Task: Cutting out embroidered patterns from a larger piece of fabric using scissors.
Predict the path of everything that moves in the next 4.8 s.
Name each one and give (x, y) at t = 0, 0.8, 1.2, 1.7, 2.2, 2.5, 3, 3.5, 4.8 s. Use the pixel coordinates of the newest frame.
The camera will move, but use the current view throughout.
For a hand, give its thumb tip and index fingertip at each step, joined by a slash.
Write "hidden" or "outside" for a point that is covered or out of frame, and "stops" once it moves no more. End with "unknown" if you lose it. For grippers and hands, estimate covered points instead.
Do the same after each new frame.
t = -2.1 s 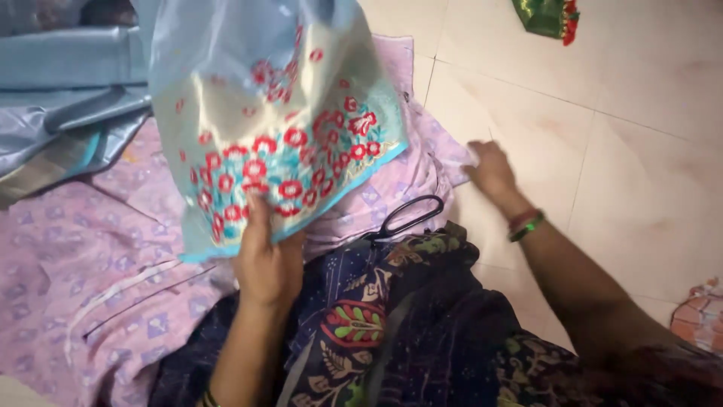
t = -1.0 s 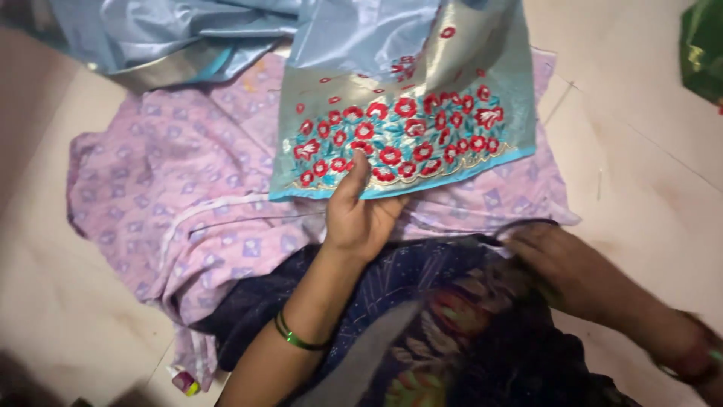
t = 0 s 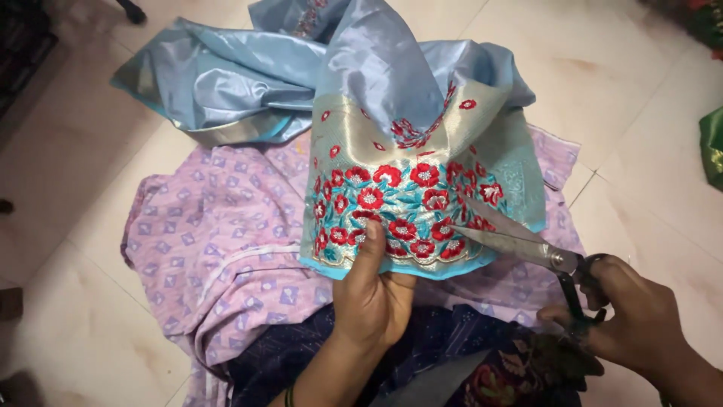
large black-handled scissors: (559, 261) (565, 266) (543, 275) (548, 258) (539, 270) (537, 272) (557, 261) (543, 269) (548, 271)
left hand: (368, 224)/(379, 188) (376, 230)/(395, 208) (413, 250)/(408, 221) (417, 250)/(414, 225) (416, 246)/(406, 212) (414, 247)/(403, 215) (418, 247)/(410, 217) (416, 245)/(407, 216) (417, 245)/(402, 215)
right hand: (543, 319)/(584, 281) (547, 306)/(585, 289) (528, 322)/(565, 294) (533, 306)/(565, 287) (523, 318)/(562, 290) (524, 317)/(562, 287) (536, 304)/(577, 289) (528, 304)/(571, 288) (540, 303)/(580, 288)

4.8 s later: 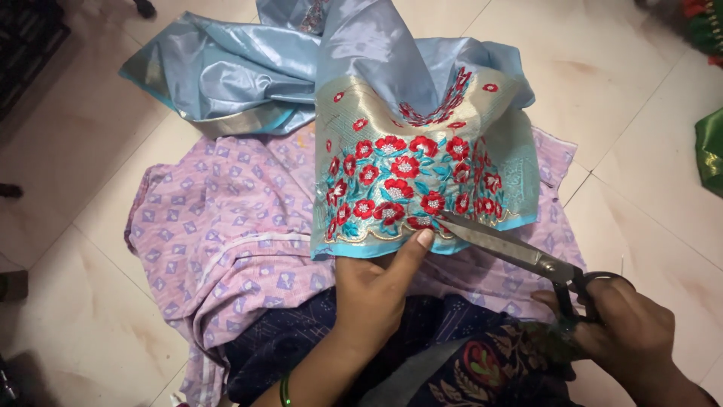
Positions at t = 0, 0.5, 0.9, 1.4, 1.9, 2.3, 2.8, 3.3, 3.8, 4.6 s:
light blue satin fabric with red floral embroidery: (413, 120) (414, 120) (414, 121) (414, 122) (437, 109) (428, 132) (429, 140) (468, 135) stops
large black-handled scissors: (554, 269) (564, 264) (551, 275) (554, 264) (616, 183) (672, 127) (567, 148) (634, 205) (634, 266) (671, 267)
left hand: (427, 237)/(414, 207) (426, 236)/(410, 205) (428, 239)/(412, 207) (432, 240)/(422, 214) (385, 213)/(402, 188) (373, 243)/(390, 225) (409, 242)/(416, 236) (494, 284)/(465, 296) (533, 218)/(526, 173) (529, 230)/(515, 213)
right hand: (541, 302)/(582, 288) (552, 302)/(586, 295) (531, 313)/(575, 298) (550, 306)/(581, 291) (554, 267)/(548, 258) (633, 130)/(615, 125) (561, 187)/(582, 183) (608, 261)/(628, 258) (624, 315)/(659, 296) (659, 320)/(695, 304)

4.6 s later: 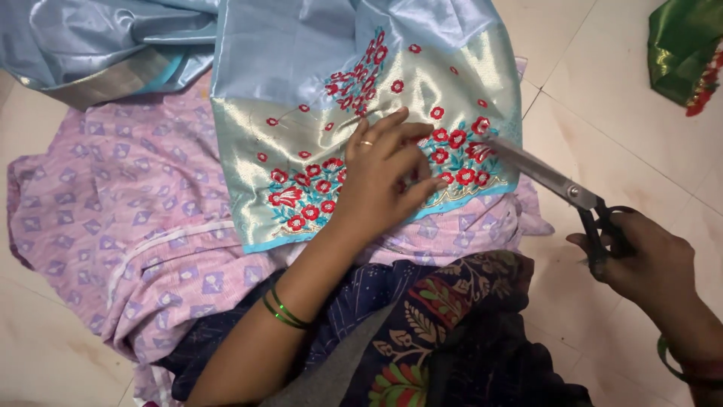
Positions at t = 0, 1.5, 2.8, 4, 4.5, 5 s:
large black-handled scissors: (580, 196) (540, 196) (566, 186) (536, 199) (540, 197) (563, 185)
left hand: (442, 187)/(425, 172) (428, 175)/(425, 143) (425, 167)/(417, 137) (431, 175)/(426, 147) stops
right hand: (574, 247)/(601, 226) (567, 249)/(580, 225) (565, 235)/(587, 222) (563, 251)/(571, 220) (567, 245)/(576, 216) (558, 241)/(580, 223)

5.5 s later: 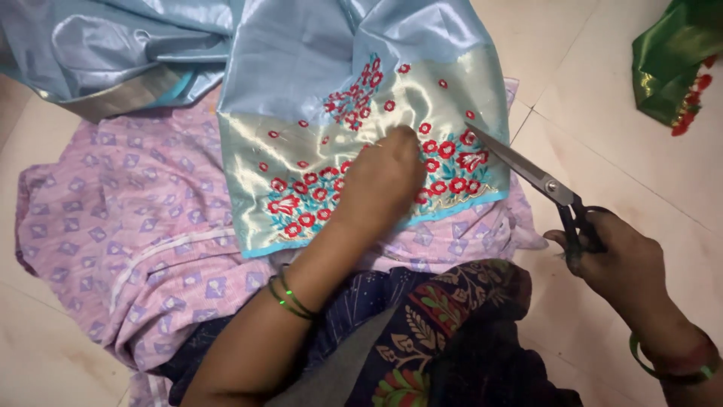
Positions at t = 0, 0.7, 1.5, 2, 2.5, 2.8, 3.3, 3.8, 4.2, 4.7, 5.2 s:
large black-handled scissors: (556, 190) (549, 193) (542, 218) (541, 209) (571, 199) (569, 201) (529, 195) (513, 190) (507, 203) (523, 200) (508, 127)
left hand: (416, 158)/(411, 150) (427, 173)/(433, 165) (428, 171)/(425, 156) (423, 169)/(424, 157) (423, 165)/(423, 152) (442, 250)/(459, 219) (357, 186)/(332, 147) (388, 177)/(386, 168) (373, 171)/(366, 167) (389, 174)/(389, 160) (385, 199)/(363, 169)
right hand: (553, 241)/(579, 227) (541, 243)/(572, 232) (563, 266)/(578, 240) (573, 266)/(593, 243) (588, 267)/(588, 246) (586, 263)/(588, 241) (537, 253)/(553, 233) (508, 242)/(532, 225) (540, 251)/(547, 218) (547, 253)/(565, 229) (488, 185)/(503, 181)

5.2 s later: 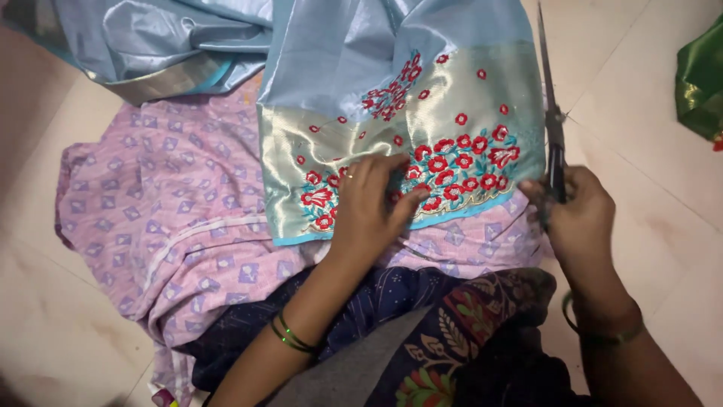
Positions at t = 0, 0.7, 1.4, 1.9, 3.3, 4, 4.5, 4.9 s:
light blue satin fabric with red floral embroidery: (386, 104) (405, 105) (407, 103) (407, 104) (401, 101) (402, 107) (397, 104) (397, 101)
large black-handled scissors: (555, 127) (586, 183) (584, 197) (569, 207) (579, 196) (548, 207) (568, 190) (560, 200)
left hand: (422, 190)/(403, 157) (430, 169)/(426, 165) (429, 164)/(418, 163) (441, 164)/(433, 158) (415, 160)/(409, 153) (421, 170)/(416, 165) (418, 173)/(415, 153) (417, 182)/(420, 170)
right hand: (526, 185)/(542, 183) (570, 222)/(603, 215) (592, 261)/(611, 240) (598, 267)/(610, 235) (602, 265)/(611, 234) (591, 261)/(597, 224) (600, 256)/(601, 221) (595, 259)/(599, 218)

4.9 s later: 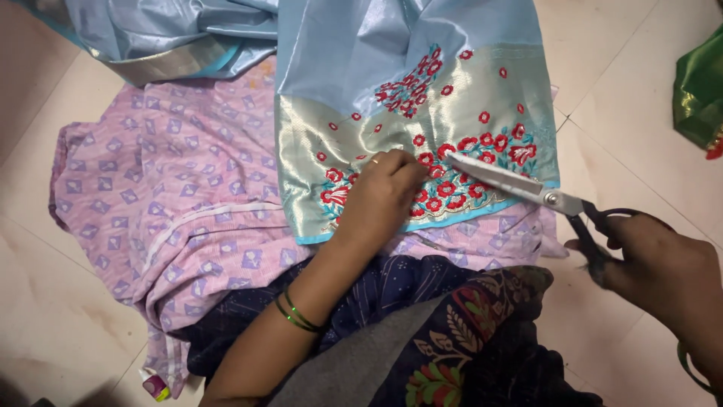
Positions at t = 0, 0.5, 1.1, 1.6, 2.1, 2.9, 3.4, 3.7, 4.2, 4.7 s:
large black-handled scissors: (560, 202) (541, 206) (582, 198) (568, 225) (562, 237) (549, 219) (563, 215) (586, 198) (581, 194) (536, 197)
left hand: (421, 180)/(424, 168) (415, 177)/(410, 171) (450, 200)/(451, 174) (440, 185)/(438, 177) (425, 169)/(421, 168) (421, 192)/(418, 184) (413, 188)/(409, 180) (428, 224)/(430, 209) (436, 178)/(409, 159) (408, 166)/(404, 163)
right hand: (594, 262)/(599, 221) (591, 264)/(597, 224) (614, 264)/(611, 248) (591, 282)/(599, 254) (616, 284)/(607, 254) (596, 279)/(592, 240) (611, 272)/(597, 243) (611, 264)/(599, 247) (595, 255)/(600, 233) (580, 244)/(585, 214)

